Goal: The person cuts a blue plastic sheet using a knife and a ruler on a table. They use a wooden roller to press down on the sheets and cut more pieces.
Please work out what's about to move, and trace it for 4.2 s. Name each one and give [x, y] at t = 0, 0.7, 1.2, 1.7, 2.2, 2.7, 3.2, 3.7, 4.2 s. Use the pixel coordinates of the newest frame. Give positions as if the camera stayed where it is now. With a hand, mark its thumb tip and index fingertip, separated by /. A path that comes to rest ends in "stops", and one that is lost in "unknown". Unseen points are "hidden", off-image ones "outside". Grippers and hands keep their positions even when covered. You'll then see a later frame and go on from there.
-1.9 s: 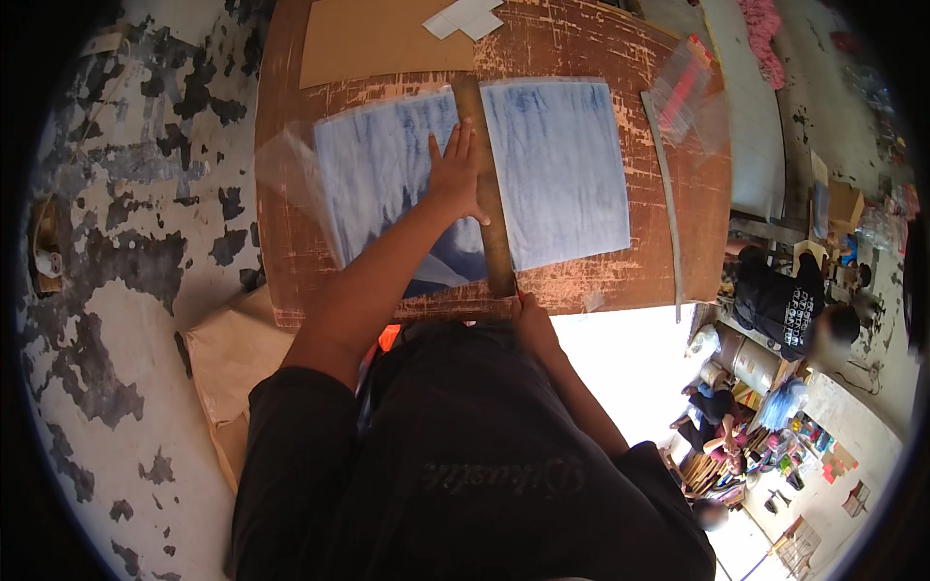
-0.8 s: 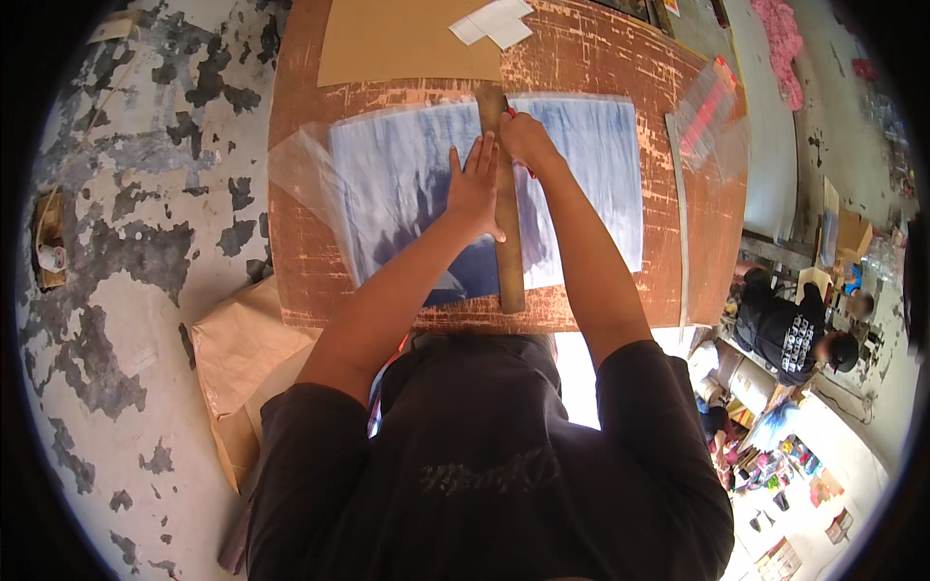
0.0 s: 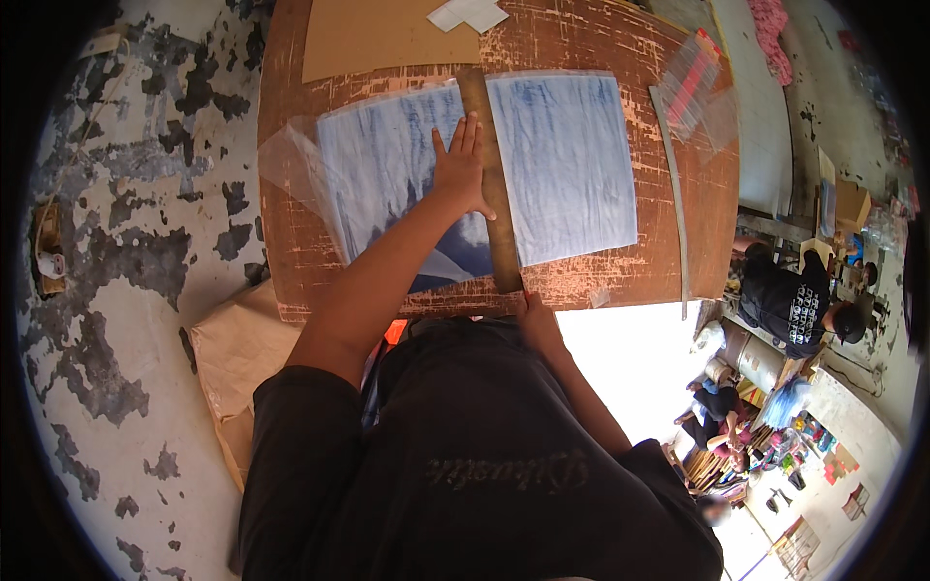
red utility knife: [527, 296] [493, 91] [507, 171] [529, 300] [505, 100] [501, 138] [529, 299] [511, 124] [494, 102]
right hand: [518, 296]/[527, 302] [479, 98]/[492, 104] [493, 175]/[505, 179] [523, 299]/[530, 307] [494, 104]/[501, 113] [492, 144]/[503, 154] [523, 292]/[530, 302] [506, 122]/[514, 140] [483, 101]/[494, 121]

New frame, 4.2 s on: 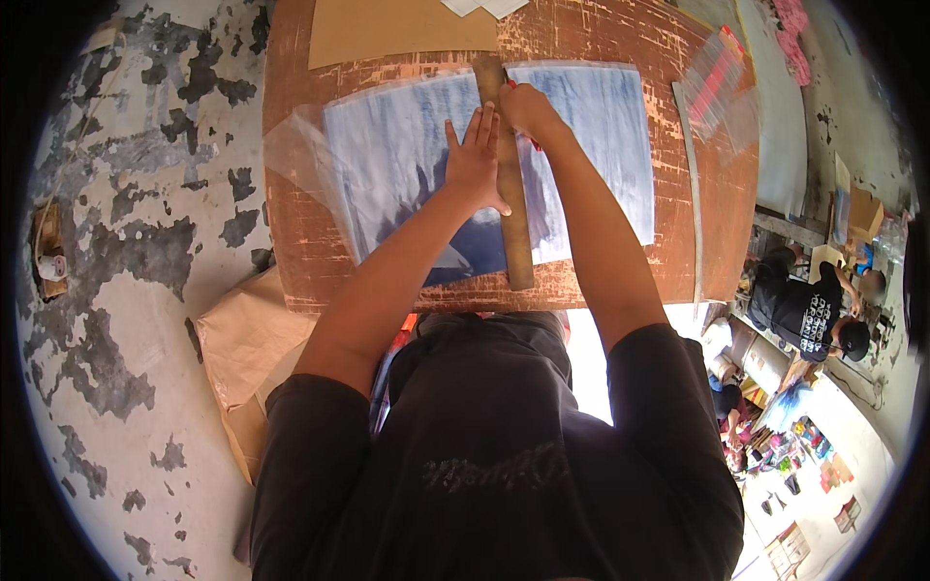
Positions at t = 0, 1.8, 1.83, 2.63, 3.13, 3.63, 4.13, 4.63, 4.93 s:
red utility knife: [513, 90] [522, 125] [529, 138] [554, 262] [514, 80] [531, 169] [542, 291] [520, 89] [514, 83]
right hand: [502, 88]/[513, 109] [508, 127]/[521, 143] [512, 140]/[525, 151] [546, 262]/[557, 275] [502, 90]/[510, 90] [509, 178]/[527, 177] [539, 292]/[544, 303] [512, 91]/[517, 105] [500, 78]/[514, 103]

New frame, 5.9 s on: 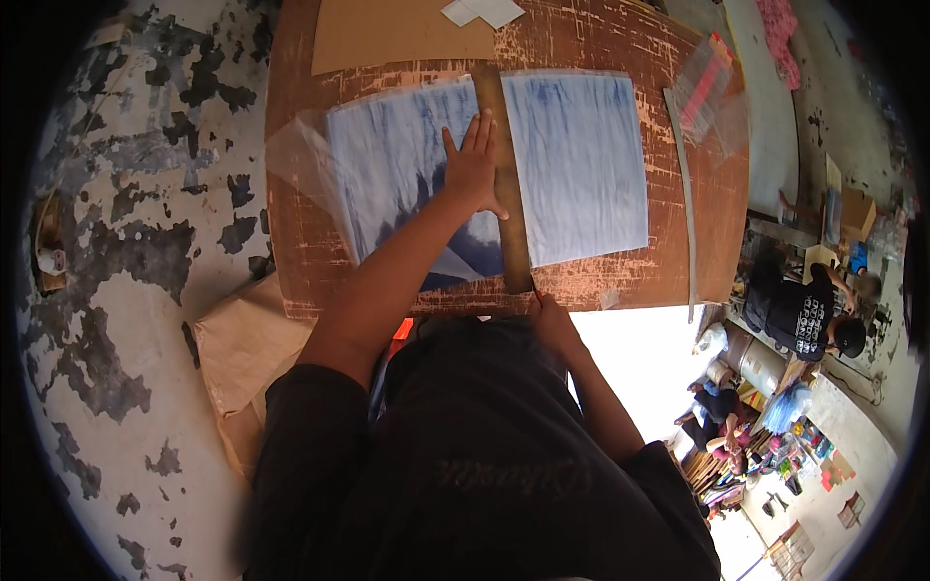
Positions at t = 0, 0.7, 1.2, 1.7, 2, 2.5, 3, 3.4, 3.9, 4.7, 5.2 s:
red utility knife: [539, 296] [508, 87] [523, 185] [536, 289] [544, 272] [508, 85] [511, 116] [530, 251] [549, 271] [509, 109] [534, 267]
right hand: [533, 297]/[539, 307] [492, 84]/[507, 99] [512, 186]/[520, 199] [529, 288]/[537, 298] [537, 271]/[551, 280] [497, 81]/[506, 101] [498, 126]/[505, 129] [523, 249]/[532, 259] [543, 270]/[553, 282] [498, 112]/[506, 124] [526, 270]/[536, 280]

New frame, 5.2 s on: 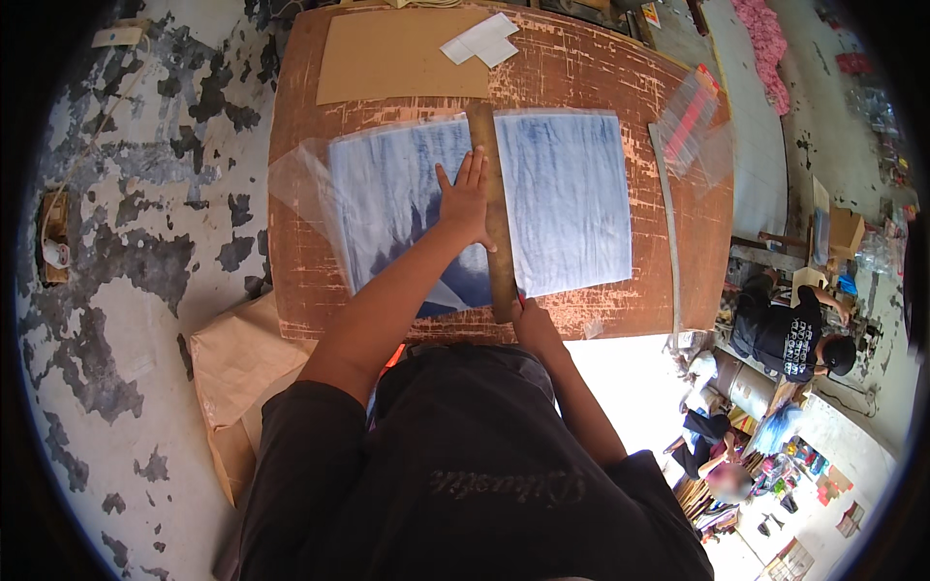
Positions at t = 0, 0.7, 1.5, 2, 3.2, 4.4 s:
red utility knife: [522, 298] [503, 125] [520, 214] [500, 131] [530, 202] [521, 211]
right hand: [514, 300]/[523, 311] [490, 121]/[501, 138] [514, 210]/[524, 230] [484, 129]/[496, 140] [525, 210]/[528, 210] [513, 207]/[522, 224]

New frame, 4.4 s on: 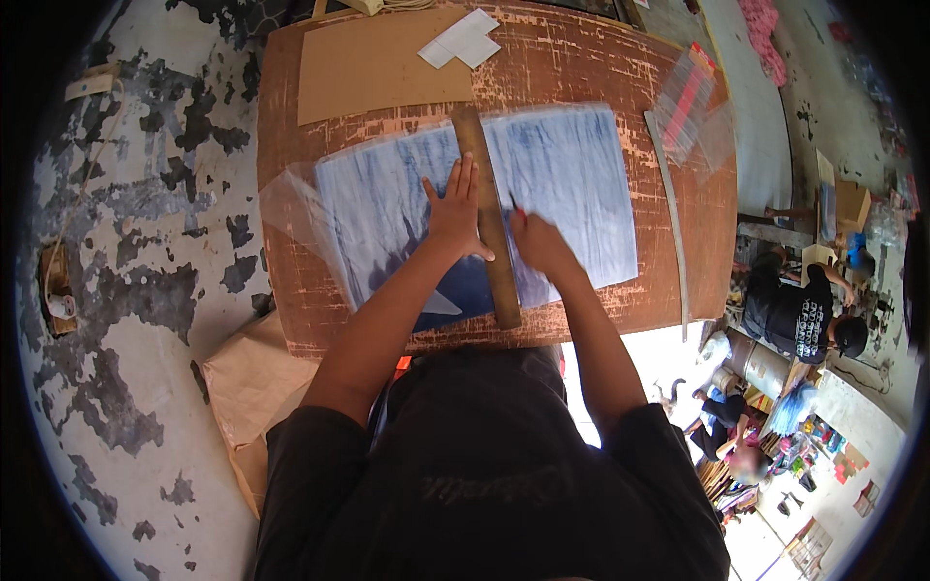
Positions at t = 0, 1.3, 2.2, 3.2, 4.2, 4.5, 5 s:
red utility knife: [519, 215] [511, 161] [517, 266] [525, 336] [487, 132] [486, 130] [508, 227]
right hand: [510, 213]/[521, 228] [502, 166]/[509, 175] [512, 265]/[520, 275] [518, 340]/[528, 341] [477, 149]/[486, 145] [474, 148]/[485, 146] [501, 229]/[511, 229]

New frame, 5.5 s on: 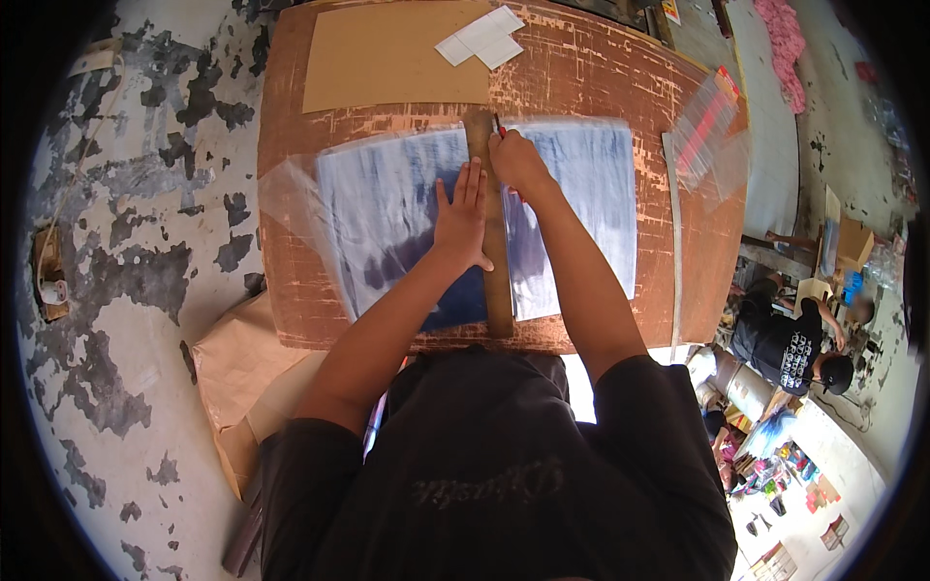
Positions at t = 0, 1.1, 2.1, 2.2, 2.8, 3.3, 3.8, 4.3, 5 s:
red utility knife: [503, 134] [521, 226] [505, 194] [507, 204] [499, 131] [503, 182] [512, 229] [509, 140] [502, 171]
right hand: [493, 149]/[499, 149] [507, 224]/[522, 234] [500, 198]/[510, 207] [501, 205]/[510, 214] [493, 140]/[499, 148] [490, 184]/[503, 193] [502, 236]/[517, 244] [495, 147]/[507, 156] [483, 188]/[493, 187]

